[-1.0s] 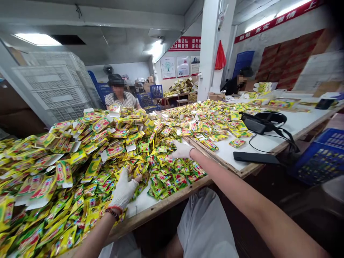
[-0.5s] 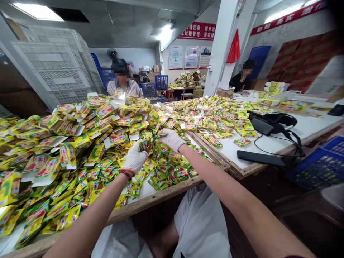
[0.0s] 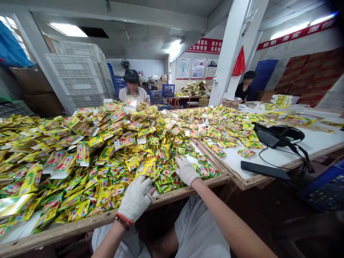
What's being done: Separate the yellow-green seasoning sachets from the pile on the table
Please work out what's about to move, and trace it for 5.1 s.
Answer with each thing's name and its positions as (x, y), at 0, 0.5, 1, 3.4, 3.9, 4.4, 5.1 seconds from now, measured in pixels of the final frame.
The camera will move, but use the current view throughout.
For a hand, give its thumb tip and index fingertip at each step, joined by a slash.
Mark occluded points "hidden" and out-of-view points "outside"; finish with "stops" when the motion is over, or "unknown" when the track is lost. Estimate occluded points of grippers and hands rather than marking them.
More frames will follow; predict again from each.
left hand: (152, 189)/(152, 183) (145, 170)/(141, 162) (139, 166)/(136, 165) (126, 150)/(125, 141) (123, 149)/(117, 154) (126, 156)/(127, 147) (146, 188)/(146, 172)
right hand: (178, 166)/(176, 157) (177, 163)/(179, 159) (157, 172)/(161, 170) (157, 168)/(155, 163) (159, 177)/(158, 170) (165, 174)/(164, 169) (161, 177)/(160, 172)

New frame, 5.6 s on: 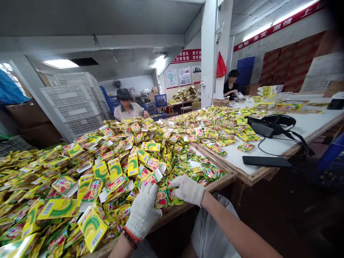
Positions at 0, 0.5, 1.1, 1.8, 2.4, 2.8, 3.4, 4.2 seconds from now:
yellow seasoning carton: hidden hidden hidden hidden (141, 207) (141, 207) (151, 183) (160, 193)
bunch of yellow-green sachets: (171, 191) (170, 183) hidden hidden hidden hidden hidden hidden
bunch of yellow-green sachets: hidden hidden hidden (169, 160) (173, 172) (175, 181) (169, 188) (174, 184)
left hand: (154, 206)/(157, 187) (154, 201)/(156, 185) (168, 192)/(165, 194) (171, 165)/(169, 164) (169, 174)/(167, 170) (171, 184)/(168, 185) (155, 189)/(148, 173) (158, 202)/(156, 184)
right hand: (172, 192)/(169, 188) (170, 186)/(169, 179) (172, 192)/(178, 195) (192, 159)/(194, 162) (178, 167)/(184, 170) (176, 182)/(179, 182) (172, 182)/(170, 182) (173, 180)/(174, 176)

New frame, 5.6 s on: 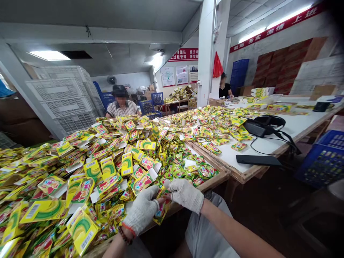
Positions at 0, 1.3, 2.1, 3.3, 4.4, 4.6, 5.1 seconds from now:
yellow seasoning carton: (142, 183) (142, 183) (153, 187) (176, 151) hidden hidden hidden
bunch of yellow-green sachets: hidden hidden hidden hidden (167, 176) (170, 176) (179, 167)
left hand: (166, 196)/(165, 194) (170, 177)/(164, 180) (154, 191)/(149, 178) (160, 175)/(158, 168) (169, 180)/(164, 180) (169, 181)/(165, 181) (148, 168)/(155, 160)
right hand: (168, 195)/(176, 197) (174, 176)/(175, 171) (169, 171)/(168, 171) (186, 153)/(184, 155) (171, 174)/(171, 175) (169, 180)/(170, 173) (177, 167)/(178, 165)

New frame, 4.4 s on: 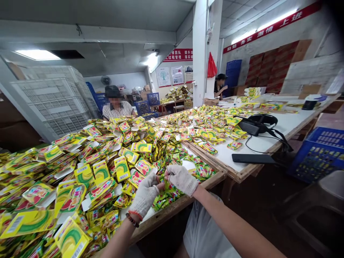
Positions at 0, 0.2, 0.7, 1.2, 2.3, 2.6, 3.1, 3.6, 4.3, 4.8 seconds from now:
yellow seasoning carton: (145, 168) (145, 168) (147, 169) (157, 184) (162, 188) (162, 188) (164, 193) (163, 189) hidden hidden
bunch of yellow-green sachets: (163, 179) (166, 179) (175, 169) (169, 177) (171, 179) (170, 179) hidden hidden hidden hidden
left hand: (165, 183)/(161, 183) (166, 184)/(161, 184) (144, 171)/(151, 162) (152, 192)/(154, 176) (158, 195)/(157, 181) (158, 196)/(157, 182) (157, 201)/(161, 183) (162, 190)/(158, 185) (165, 179)/(162, 179) (154, 171)/(155, 171)
right hand: (167, 177)/(167, 178) (165, 183)/(166, 175) (174, 169)/(174, 166) (169, 175)/(169, 173) (171, 178)/(172, 179) (171, 178)/(172, 181) (169, 196)/(169, 198) (166, 191)/(170, 195) (177, 163)/(178, 162) (181, 166)/(181, 167)

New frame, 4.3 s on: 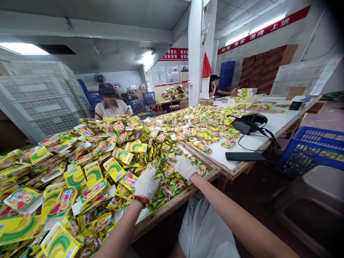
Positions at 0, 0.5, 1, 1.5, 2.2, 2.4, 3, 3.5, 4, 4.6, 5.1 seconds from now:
yellow seasoning carton: (129, 181) (129, 181) (129, 181) (137, 184) (148, 189) (151, 187) (155, 192) (155, 190) (161, 199) hidden hidden
bunch of yellow-green sachets: hidden (173, 168) (159, 181) (167, 174) (170, 171) (168, 173) (167, 179) (163, 182) hidden hidden hidden
left hand: (159, 178)/(157, 178) (148, 171)/(149, 171) (163, 186)/(161, 183) (127, 188)/(140, 176) (154, 194)/(146, 185) (151, 198)/(147, 183) (156, 200)/(152, 183) (151, 197)/(152, 183) (163, 204)/(162, 191) (135, 185)/(140, 176) (140, 178)/(136, 176)
right hand: (172, 162)/(173, 161) (175, 165)/(176, 166) (163, 178)/(161, 177) (165, 175)/(165, 173) (168, 168)/(170, 167) (166, 170)/(166, 170) (165, 175)/(167, 178) (167, 179)/(162, 179) (165, 199)/(172, 202) (161, 157)/(160, 155) (154, 169)/(157, 164)

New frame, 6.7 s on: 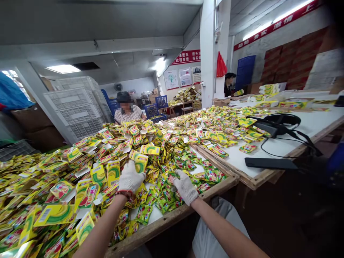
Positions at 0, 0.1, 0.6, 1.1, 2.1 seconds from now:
yellow seasoning carton: (139, 164) (147, 170) (163, 192) (167, 199) (170, 195)
bunch of yellow-green sachets: (173, 176) (174, 176) (179, 178) (176, 187) hidden
left hand: (143, 173)/(135, 163) (147, 178)/(142, 166) (161, 202)/(156, 187) (159, 206)/(165, 189) (171, 202)/(170, 189)
right hand: (170, 176)/(170, 172) (171, 174)/(172, 171) (177, 177)/(176, 174) (174, 189)/(176, 187) (175, 201)/(183, 204)

